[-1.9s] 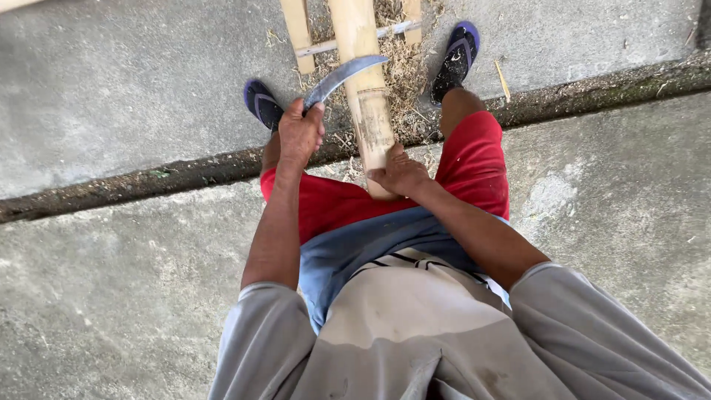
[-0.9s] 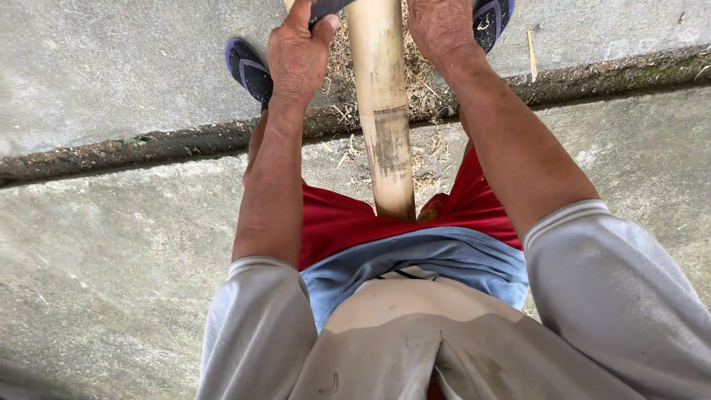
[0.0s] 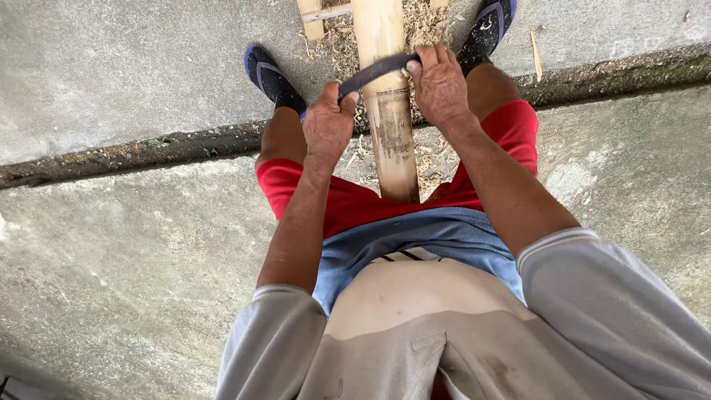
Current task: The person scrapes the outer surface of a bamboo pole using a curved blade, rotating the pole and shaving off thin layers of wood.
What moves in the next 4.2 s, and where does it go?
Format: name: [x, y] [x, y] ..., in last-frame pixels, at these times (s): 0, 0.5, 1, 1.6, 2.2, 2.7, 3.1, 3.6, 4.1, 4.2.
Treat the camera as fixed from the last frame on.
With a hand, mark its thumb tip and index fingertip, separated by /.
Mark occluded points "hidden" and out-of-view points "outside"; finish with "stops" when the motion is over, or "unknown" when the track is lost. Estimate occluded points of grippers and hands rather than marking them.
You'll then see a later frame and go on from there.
curved metal blade: [372, 72] [373, 83] [340, 18] [373, 75] [376, 58] [375, 86] [379, 94] [375, 101] [346, 20] [359, 35]
left hand: [354, 94]/[342, 94] [354, 111]/[345, 110] [342, 28]/[333, 15] [351, 89]/[340, 94] [352, 78]/[342, 85] [354, 93]/[343, 100] [355, 100]/[344, 105] [353, 110]/[338, 112] [342, 41]/[333, 42] [345, 55]/[336, 58]
right hand: [410, 62]/[420, 51] [407, 72]/[413, 54] [419, 13]/[421, 16] [417, 63]/[426, 61] [421, 53]/[433, 49] [422, 70]/[431, 69] [425, 82]/[432, 78] [418, 86]/[430, 83] [413, 15]/[420, 20] [412, 21]/[420, 20]

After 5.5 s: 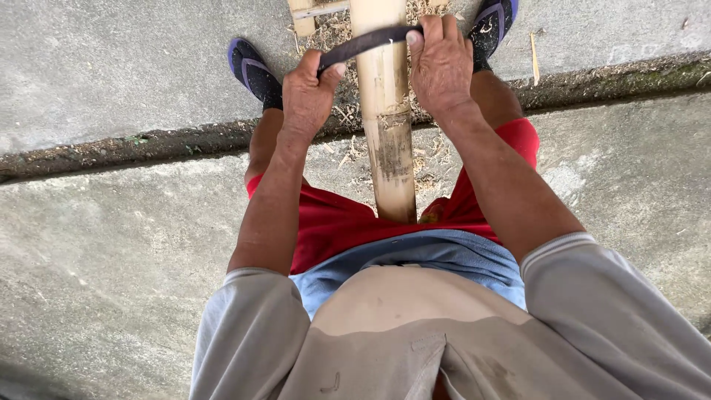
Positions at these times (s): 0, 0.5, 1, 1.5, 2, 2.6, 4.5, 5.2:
curved metal blade: [360, 44] [369, 95] [331, 13] [353, 39] [360, 39] [355, 40] [339, 22] [356, 83]
left hand: [339, 60]/[329, 66] [348, 106]/[335, 107] [339, 29]/[330, 26] [341, 59]/[330, 61] [347, 62]/[333, 64] [341, 63]/[331, 68] [333, 43]/[328, 43] [342, 102]/[334, 99]
right hand: [410, 27]/[423, 14] [419, 74]/[428, 70] unknown

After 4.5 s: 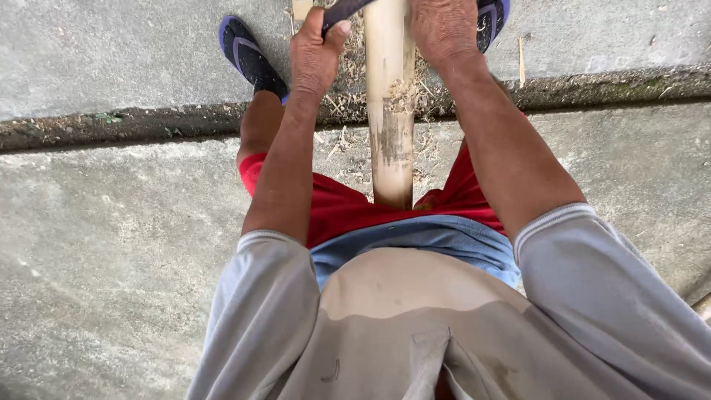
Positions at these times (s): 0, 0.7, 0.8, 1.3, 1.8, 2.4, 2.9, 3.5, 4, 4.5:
curved metal blade: [352, 4] [366, 67] [364, 80] [361, 73] [352, 22] [362, 93] [360, 44] [359, 42] [324, 17] [374, 53]
thick pale bamboo pole: [390, 92] [390, 92] [390, 92] [390, 92] [390, 92] [390, 92] [390, 92] [390, 92] [368, 90] [368, 86]
left hand: [345, 25]/[339, 25] [350, 86]/[341, 83] [348, 96]/[337, 90] [348, 89]/[341, 92] [344, 45]/[340, 45] [349, 109]/[340, 110] [344, 64]/[334, 68] [343, 55]/[332, 63] [330, 37]/[325, 42] [344, 67]/[331, 57]
right hand: [414, 1]/[419, 6] [408, 41]/[424, 35] [407, 77]/[422, 68] [402, 60]/[418, 54] [416, 19]/[420, 28] [399, 79]/[412, 73] [408, 32]/[418, 32] [412, 30]/[418, 28] [357, 140]/[411, 112] [350, 153]/[394, 130]

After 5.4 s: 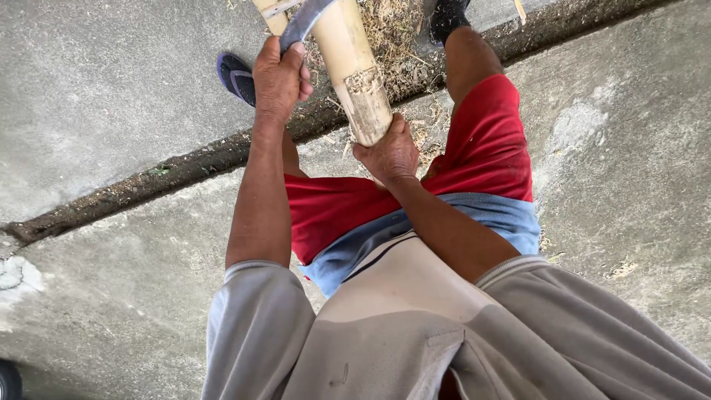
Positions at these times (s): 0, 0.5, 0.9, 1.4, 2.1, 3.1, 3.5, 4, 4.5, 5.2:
curved metal blade: [310, 11] [358, 59] [363, 60] [335, 17] [323, 23] [344, 39] [336, 52] [359, 62] [362, 66] [330, 37]
thick pale bamboo pole: [355, 73] [356, 74] [358, 76] [358, 74] [359, 79] [359, 75] [352, 65] [355, 75] [356, 82] [361, 87]
left hand: [299, 45]/[302, 51] [330, 79]/[329, 83] [322, 77]/[320, 80] [316, 55]/[313, 55] [319, 69]/[314, 68] [323, 81]/[318, 85] [317, 87]/[317, 88] [324, 89]/[323, 94] [330, 86]/[329, 87] [327, 82]/[325, 86]

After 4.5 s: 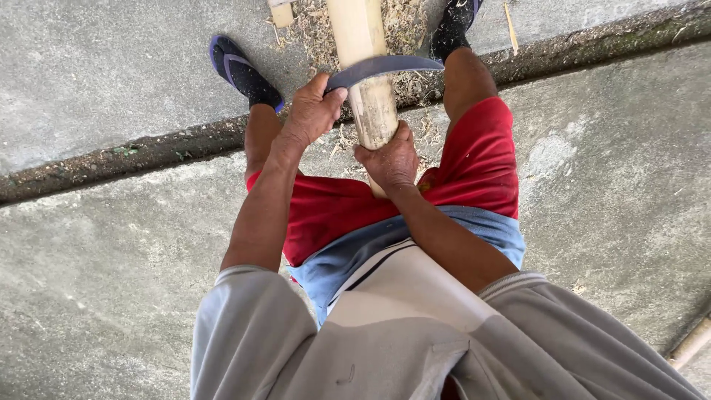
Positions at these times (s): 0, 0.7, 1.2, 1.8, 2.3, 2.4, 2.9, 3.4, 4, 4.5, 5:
curved metal blade: [372, 67] [345, 33] [343, 27] [376, 73] [379, 64] [354, 35] [346, 41] [377, 74] [355, 43] [384, 96] [364, 60]
left hand: [338, 83]/[336, 83] [337, 78]/[333, 81] [335, 84]/[333, 88] [346, 93]/[333, 90] [348, 90]/[341, 94] [341, 82]/[334, 88] [334, 83]/[329, 87] [347, 91]/[340, 95] [341, 87]/[338, 93] [356, 105]/[352, 112] [342, 93]/[342, 104]

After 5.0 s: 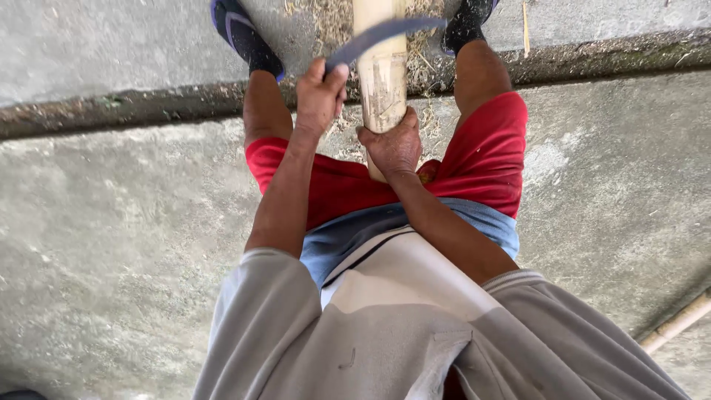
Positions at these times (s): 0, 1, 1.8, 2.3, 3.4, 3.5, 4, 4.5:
curved metal blade: [371, 37] [380, 45] [387, 49] [362, 17] [390, 48] [364, 19] [362, 9] [395, 58]
thick pale bamboo pole: [382, 71] [382, 76] [383, 78] [385, 71] [387, 76] [390, 77] [389, 70] [387, 49]
left hand: [344, 68]/[343, 81] [351, 70]/[350, 77] [359, 64]/[354, 72] [346, 46]/[343, 56] [358, 59]/[352, 66] [356, 52]/[354, 61] [353, 48]/[351, 58] [364, 68]/[362, 74]

